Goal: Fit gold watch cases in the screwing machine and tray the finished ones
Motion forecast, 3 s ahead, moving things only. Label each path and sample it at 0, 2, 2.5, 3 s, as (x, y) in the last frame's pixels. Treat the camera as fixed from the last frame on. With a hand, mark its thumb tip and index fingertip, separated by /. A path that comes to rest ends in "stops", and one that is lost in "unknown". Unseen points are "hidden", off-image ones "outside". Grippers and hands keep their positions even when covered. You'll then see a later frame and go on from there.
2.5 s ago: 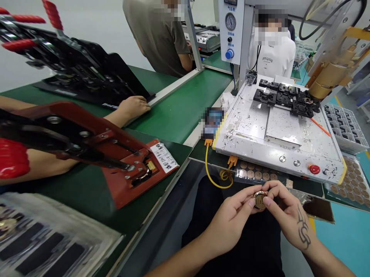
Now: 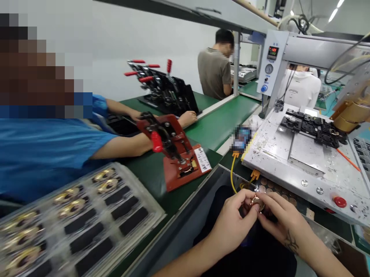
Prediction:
gold watch case: (256, 202) (181, 170) (183, 172) (183, 172)
gold watch case: (186, 169) (99, 188) (94, 202) (128, 213)
red-handled toggle press lever: (157, 142) (157, 142) (89, 97) (154, 145)
left hand: (258, 206)/(261, 206) (108, 193)/(116, 183) (108, 209)/(123, 190) (147, 218)/(156, 199)
right hand: (261, 214)/(253, 197) (182, 174)/(184, 169) (91, 76)/(90, 88) (171, 171)/(159, 167)

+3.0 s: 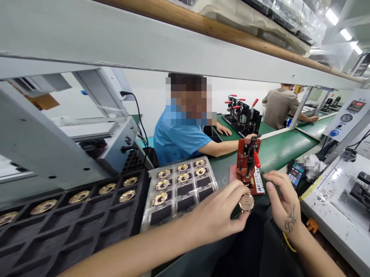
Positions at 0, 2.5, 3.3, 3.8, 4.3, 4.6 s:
gold watch case: (246, 202) (100, 207) (92, 211) hidden hidden hidden
gold watch case: (160, 199) (160, 199) (166, 190) (345, 238) outside outside
left hand: (242, 212)/(251, 199) (103, 202)/(98, 198) (167, 188)/(163, 193) (345, 236)/(348, 246) outside outside

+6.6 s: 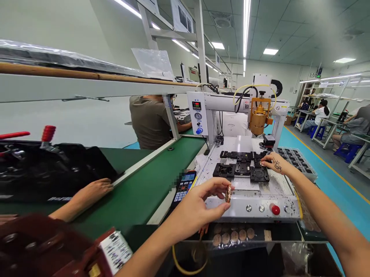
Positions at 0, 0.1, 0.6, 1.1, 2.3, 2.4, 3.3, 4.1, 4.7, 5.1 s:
gold watch case: (263, 163) (264, 162) (259, 153) stops
gold watch case: (228, 194) (230, 198) (216, 251) (246, 254) (250, 241) (251, 246) (235, 259) (234, 264) stops
round gold case back: hidden hidden hidden hidden (277, 246) (274, 246) (257, 257) (237, 267) (233, 267) (234, 267)
left hand: (227, 203)/(232, 188) (227, 211)/(230, 193) (214, 261)/(218, 242) (246, 266)/(252, 250) (252, 249)/(253, 240) (252, 255)/(253, 240) (229, 254)/(237, 242) (225, 260)/(235, 244) (226, 262)/(237, 245) (230, 267)/(238, 248)
right hand: (260, 161)/(261, 161) (264, 160)/(264, 159) (287, 214)/(293, 209) (256, 242)/(252, 234) (279, 243)/(279, 242) (275, 242)/(274, 240) (258, 249)/(261, 260) (241, 258)/(246, 270) (238, 259)/(243, 272) (240, 260)/(243, 272)

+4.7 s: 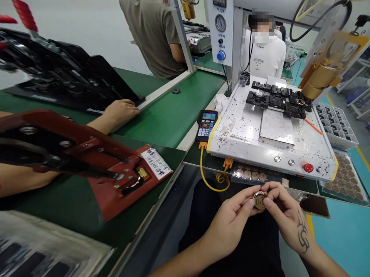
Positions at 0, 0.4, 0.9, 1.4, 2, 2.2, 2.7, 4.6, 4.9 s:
gold watch case: (260, 200) (260, 200) (255, 197) (246, 195) (213, 209) (205, 202) (167, 172) (130, 189) (130, 189)
round gold case back: (260, 202) (261, 203) (253, 199) (246, 196) (213, 209) (204, 203) (166, 173) hidden hidden
left hand: (257, 200)/(264, 187) (260, 204)/(265, 190) (255, 203)/(257, 180) (248, 201)/(245, 198) (216, 222)/(214, 209) (106, 214)/(117, 197) unknown
right hand: (265, 198)/(267, 207) (265, 199)/(267, 207) (259, 199)/(255, 199) (250, 194)/(250, 199) (223, 212)/(201, 206) (210, 207)/(193, 203) (171, 182)/(163, 171) unknown

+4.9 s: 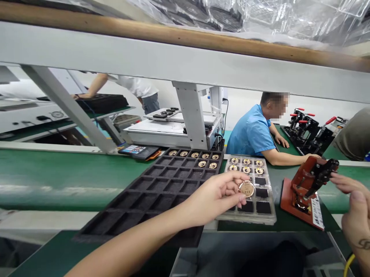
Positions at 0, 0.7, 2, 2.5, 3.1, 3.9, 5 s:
gold watch case: (246, 189) (256, 201) (350, 263) (355, 267) (369, 274) (323, 238) (219, 177)
left hand: (246, 199)/(249, 183) (257, 214)/(259, 194) outside/(355, 256) outside/(363, 259) outside/(367, 259) (318, 245)/(321, 228) (220, 164)/(219, 159)
right hand: (350, 193)/(334, 189) (331, 220)/(328, 206) (361, 272)/outside (366, 275)/outside outside (340, 273)/(329, 270) unknown

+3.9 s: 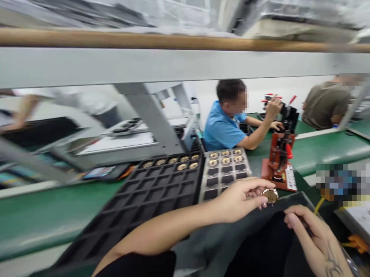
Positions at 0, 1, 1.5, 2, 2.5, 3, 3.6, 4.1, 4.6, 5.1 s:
gold watch case: (270, 195) (188, 174) (166, 169) (166, 169) hidden hidden hidden hidden hidden hidden
gold watch case: (238, 158) (238, 158) (236, 158) (287, 174) outside hidden hidden outside outside outside
left hand: (269, 202)/(274, 189) (194, 163)/(193, 159) (238, 158)/(236, 154) (280, 170)/(281, 173) outside outside outside unknown

